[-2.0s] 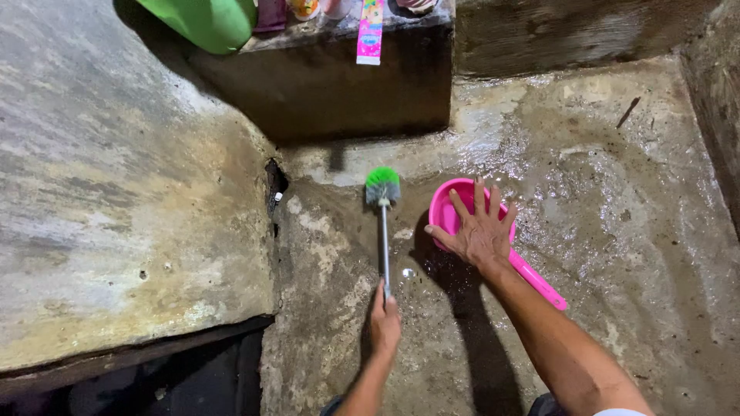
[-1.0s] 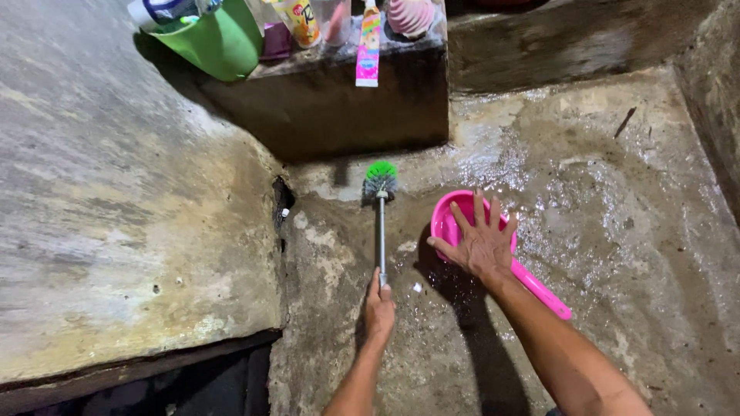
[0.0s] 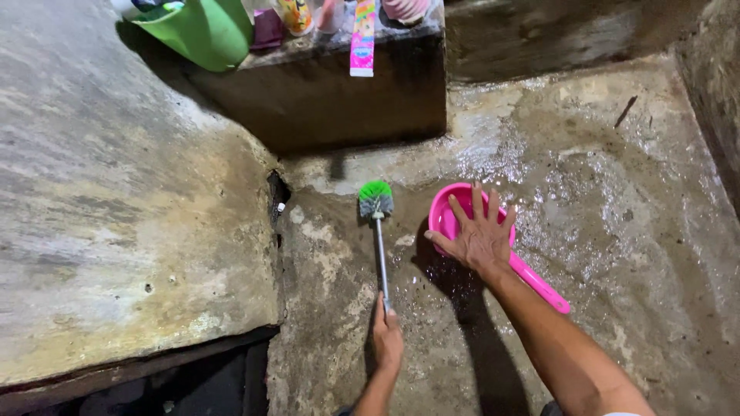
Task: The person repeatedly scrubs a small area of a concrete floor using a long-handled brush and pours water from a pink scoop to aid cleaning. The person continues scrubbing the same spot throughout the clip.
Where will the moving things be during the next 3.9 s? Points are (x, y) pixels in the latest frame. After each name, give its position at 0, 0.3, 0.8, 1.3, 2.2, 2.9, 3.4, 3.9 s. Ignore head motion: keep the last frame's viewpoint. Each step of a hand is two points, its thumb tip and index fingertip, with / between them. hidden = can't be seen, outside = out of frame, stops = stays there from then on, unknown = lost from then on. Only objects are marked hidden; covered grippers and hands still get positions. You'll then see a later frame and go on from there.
green-bristled long-handled brush: (380, 243) (371, 217) (371, 215) (381, 246) (370, 210) (373, 204) (375, 232) (374, 250)
left hand: (389, 312)/(378, 293) (379, 281)/(371, 263) (376, 276)/(367, 259) (390, 310)/(380, 294) (375, 271)/(365, 258) (376, 271)/(367, 253) (379, 296)/(370, 280) (379, 319)/(371, 302)

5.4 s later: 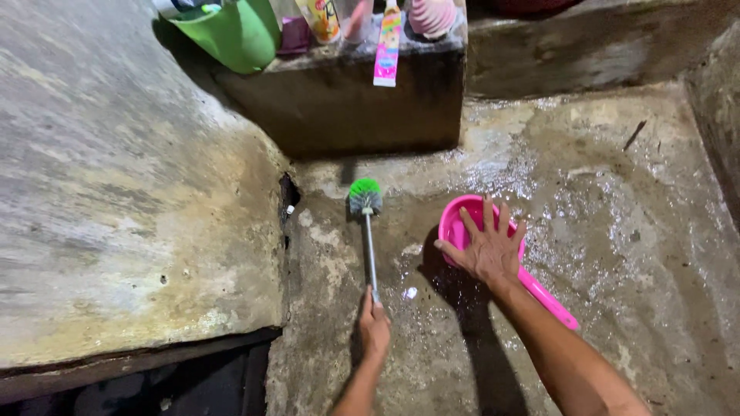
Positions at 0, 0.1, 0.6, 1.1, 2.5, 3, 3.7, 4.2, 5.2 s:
green-bristled long-handled brush: (370, 238) (363, 218) (370, 243) (368, 248) (369, 251) (366, 233) (359, 242) (346, 216) (376, 252)
left hand: (375, 302)/(367, 286) (367, 281)/(361, 265) (379, 310)/(369, 292) (376, 314)/(366, 299) (377, 318)/(369, 300) (371, 296)/(363, 280) (363, 304)/(357, 289) (350, 274)/(342, 258) (382, 321)/(372, 303)

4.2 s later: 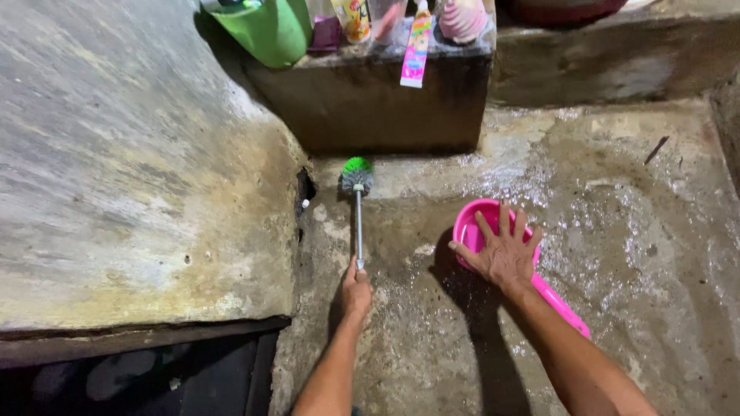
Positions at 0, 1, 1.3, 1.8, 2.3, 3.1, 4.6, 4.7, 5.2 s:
green-bristled long-handled brush: (358, 214) (386, 252) (384, 205) (394, 229) (404, 248) (409, 228) (405, 212) (406, 223) (401, 216)
left hand: (359, 271)/(353, 255) (388, 320)/(380, 302) (381, 263)/(374, 247) (393, 293)/(385, 276) (405, 318)/(396, 299) (406, 292)/(399, 275) (401, 277)/(396, 260) (403, 289)/(396, 270) (398, 278)/(392, 261)

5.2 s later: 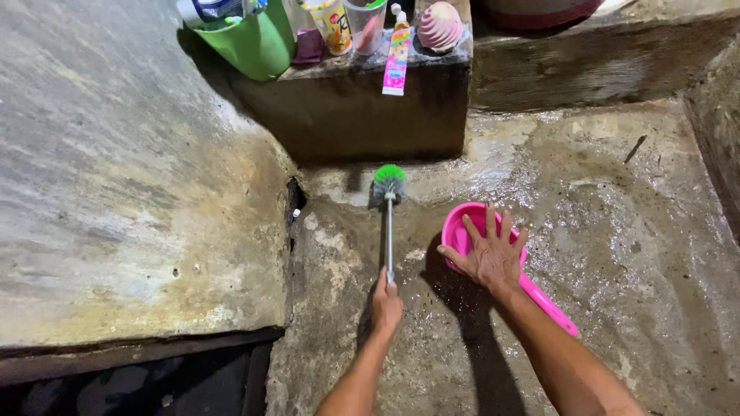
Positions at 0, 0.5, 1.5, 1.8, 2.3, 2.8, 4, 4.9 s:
green-bristled long-handled brush: (390, 222) (393, 249) (380, 223) (388, 254) (386, 248) (378, 224) (380, 222) (376, 236)
left hand: (389, 284)/(383, 267) (397, 319)/(387, 299) (383, 285)/(374, 268) (393, 321)/(384, 304) (390, 313)/(382, 298) (379, 286)/(373, 269) (384, 281)/(376, 266) (379, 300)/(373, 285)

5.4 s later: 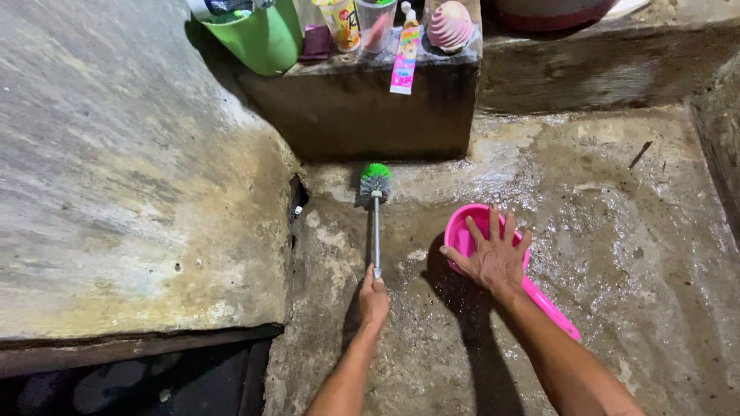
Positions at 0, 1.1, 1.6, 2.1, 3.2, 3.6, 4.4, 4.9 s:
green-bristled long-handled brush: (376, 220) (383, 253) (382, 261) (374, 236) (377, 237) (385, 261) (389, 267) (388, 254)
pink plastic water scoop: (491, 250) (491, 250) (491, 250) (491, 250) (489, 248) (478, 236) (437, 195) (440, 188)
left hand: (377, 280)/(369, 264) (387, 319)/(381, 303) (389, 330)/(381, 313) (379, 297)/(370, 282) (381, 299)/(371, 279) (398, 324)/(388, 307) (404, 335)/(395, 315) (402, 316)/(388, 298)
right hand: (447, 251)/(469, 216) (445, 250)/(469, 216) (445, 249)/(468, 213) (446, 250)/(469, 215) (497, 255)/(506, 248) (492, 253)/(497, 262) (452, 210)/(449, 211) (458, 211)/(460, 205)

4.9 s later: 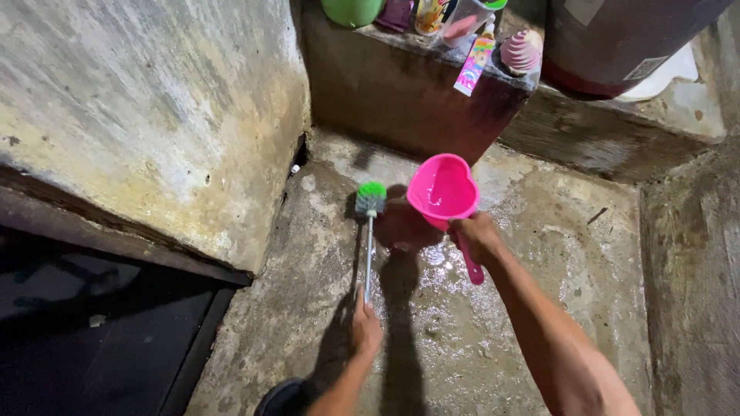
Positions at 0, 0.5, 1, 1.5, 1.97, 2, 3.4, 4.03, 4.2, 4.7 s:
green-bristled long-handled brush: (370, 244) (346, 217) (359, 220) (359, 260) (374, 251) (375, 258) (393, 265) (392, 260) (393, 259) (401, 259)
pink plastic water scoop: (445, 196) (464, 257) (467, 259) (475, 265) (476, 266) (475, 266) (473, 264) (478, 258) (478, 260) (484, 255)
left hand: (366, 306)/(356, 286) (342, 272)/(337, 256) (352, 277)/(349, 258) (350, 326)/(348, 307) (361, 314)/(356, 296) (363, 323)/(356, 305) (378, 327)/(369, 309) (375, 323)/(370, 303) (375, 320)/(369, 302) (388, 323)/(379, 305)
right hand: (452, 223)/(454, 219) (478, 276)/(476, 281) (457, 263)/(494, 235) (432, 265)/(464, 237) (433, 265)/(462, 235) (433, 266)/(463, 234) (430, 260)/(455, 235) (440, 248)/(473, 233) (442, 247)/(473, 236) (445, 260)/(469, 226)

